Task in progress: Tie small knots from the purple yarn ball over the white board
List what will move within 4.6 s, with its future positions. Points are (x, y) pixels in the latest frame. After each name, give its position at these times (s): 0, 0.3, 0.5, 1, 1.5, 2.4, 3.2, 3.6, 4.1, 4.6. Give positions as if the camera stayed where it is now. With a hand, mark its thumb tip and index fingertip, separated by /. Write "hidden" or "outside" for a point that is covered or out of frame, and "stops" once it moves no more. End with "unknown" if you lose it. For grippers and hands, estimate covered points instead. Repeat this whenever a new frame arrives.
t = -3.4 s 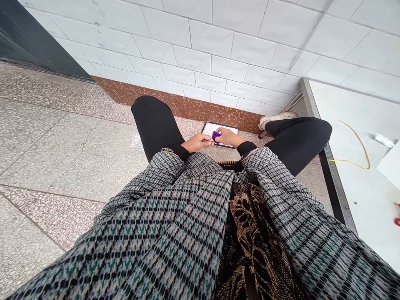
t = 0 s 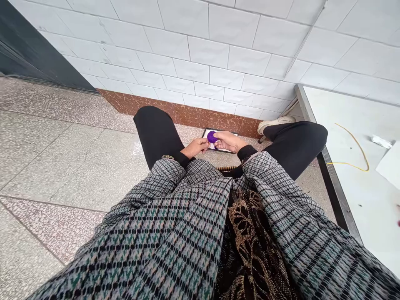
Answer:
large purple yarn ball: (212, 137) (214, 131) (217, 126) (219, 121) (231, 84) (232, 86) (226, 114) (226, 107) (222, 124) (227, 109)
left hand: (212, 145)/(208, 148) (209, 141)/(209, 139) (206, 139)/(206, 139) (205, 132)/(207, 125) (221, 99)/(218, 98) (211, 105)/(215, 94) (217, 110)/(217, 115) (213, 111)/(214, 115) (214, 111)/(212, 116) (226, 133)/(222, 137)
right hand: (210, 137)/(212, 137) (213, 131)/(213, 130) (215, 126)/(217, 124) (215, 121)/(218, 118) (223, 80)/(229, 83) (225, 79)/(233, 86) (220, 114)/(221, 114) (223, 108)/(223, 103) (218, 124)/(218, 118) (226, 107)/(228, 106)

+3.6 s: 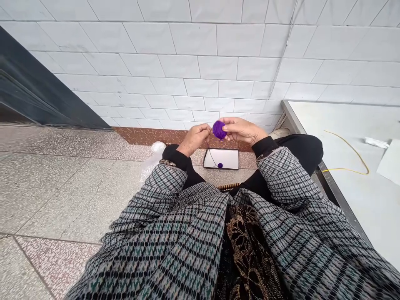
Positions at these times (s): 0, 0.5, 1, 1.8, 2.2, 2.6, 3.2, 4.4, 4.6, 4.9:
large purple yarn ball: (219, 129) (219, 143) (222, 130) (221, 137) (222, 127) (220, 135) (218, 135) (222, 133) (218, 147) (218, 136)
left hand: (209, 133)/(210, 137) (209, 134)/(208, 138) (223, 151)/(220, 155) (218, 149)/(215, 154) (212, 150)/(212, 152) (220, 155)/(216, 159) (210, 143)/(209, 145) (219, 152)/(216, 157) (211, 143)/(210, 147) (211, 145)/(211, 148)
right hand: (216, 130)/(216, 126) (215, 144)/(214, 139) (220, 129)/(222, 127) (218, 138)/(219, 134) (218, 127)/(220, 127) (218, 136)/(221, 132) (215, 137)/(215, 133) (219, 136)/(222, 129) (218, 150)/(215, 144) (216, 138)/(214, 132)

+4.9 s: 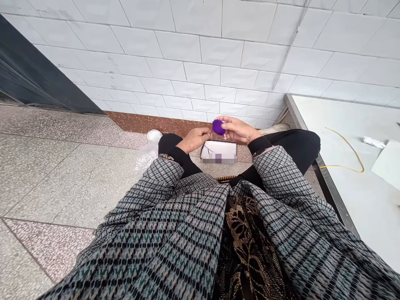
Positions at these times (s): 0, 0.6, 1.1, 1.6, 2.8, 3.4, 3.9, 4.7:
large purple yarn ball: (218, 127) (217, 143) (216, 127) (211, 135) (218, 141) (219, 120) (222, 117) (218, 137)
left hand: (210, 135)/(209, 139) (209, 131)/(210, 136) (214, 134)/(216, 135) (209, 142)/(211, 132) (212, 143)/(209, 148) (215, 142)/(214, 145) (210, 144)/(212, 145) (213, 132)/(209, 137)
right hand: (216, 129)/(214, 122) (217, 146)/(212, 141) (213, 125)/(218, 122) (212, 131)/(214, 130) (216, 146)/(217, 138) (216, 119)/(222, 117) (221, 116)/(222, 115) (217, 142)/(214, 135)

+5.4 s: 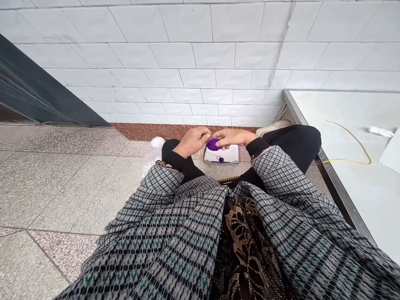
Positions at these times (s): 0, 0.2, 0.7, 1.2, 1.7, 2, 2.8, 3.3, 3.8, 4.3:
large purple yarn ball: (214, 144) (216, 129) (213, 144) (217, 161) (215, 136) (217, 158) (214, 157) (218, 140) (216, 133) (212, 157)
left hand: (209, 136)/(207, 140) (210, 140)/(209, 144) (208, 143)/(207, 148) (212, 150)/(211, 154) (219, 159)/(218, 164) (210, 150)/(209, 154) (206, 148)/(206, 152) (216, 158)/(214, 162) (210, 152)/(210, 157) (205, 148)/(205, 152)
right hand: (216, 148)/(213, 146) (213, 131)/(213, 128) (216, 148)/(211, 142) (222, 165)/(217, 160) (215, 138)/(214, 134) (222, 162)/(216, 157) (218, 161)/(212, 155) (218, 144)/(217, 137) (213, 136)/(215, 133) (217, 160)/(210, 154)

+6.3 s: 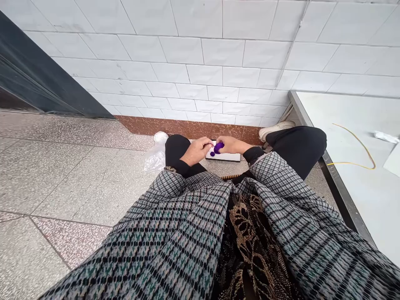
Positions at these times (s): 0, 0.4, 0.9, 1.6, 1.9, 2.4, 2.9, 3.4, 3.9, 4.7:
large purple yarn ball: (219, 148) (215, 136) (218, 135) (221, 131) (215, 152) (217, 155) (219, 156) (221, 141) (216, 139) (219, 146)
left hand: (211, 145)/(212, 149) (212, 148)/(212, 150) (203, 153)/(211, 150) (218, 146)/(219, 149) (210, 144)/(210, 147) (212, 147)/(210, 150) (212, 147)/(210, 150) (217, 152)/(215, 156) (219, 157)/(217, 161) (213, 150)/(212, 155)
right hand: (220, 152)/(217, 146) (213, 138)/(213, 134) (218, 137)/(218, 134) (219, 133)/(220, 129) (218, 155)/(212, 150) (220, 158)/(215, 153) (221, 159)/(217, 155) (221, 147)/(221, 140) (217, 143)/(219, 135) (220, 151)/(219, 144)

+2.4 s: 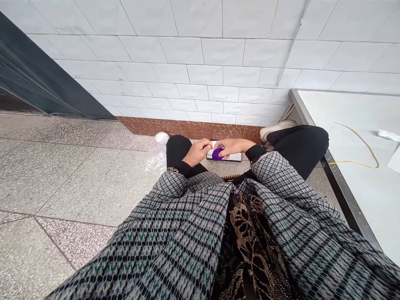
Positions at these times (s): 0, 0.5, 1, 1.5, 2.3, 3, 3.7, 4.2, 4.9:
large purple yarn ball: (218, 154) (220, 156) (222, 141) (217, 139) (220, 145) (221, 144) (220, 142) (218, 133) (219, 135)
left hand: (213, 146)/(210, 150) (213, 146)/(211, 150) (217, 152)/(216, 156) (220, 157)/(218, 161) (214, 150)/(213, 154) (214, 150)/(213, 154) (217, 155)/(216, 159) (216, 151)/(217, 155) (220, 159)/(219, 163)
right hand: (221, 158)/(216, 152) (222, 159)/(218, 154) (222, 146)/(221, 140) (218, 142)/(219, 135) (221, 150)/(220, 143) (222, 150)/(220, 142) (220, 146)/(219, 139) (218, 135)/(218, 131) (219, 137)/(222, 132)

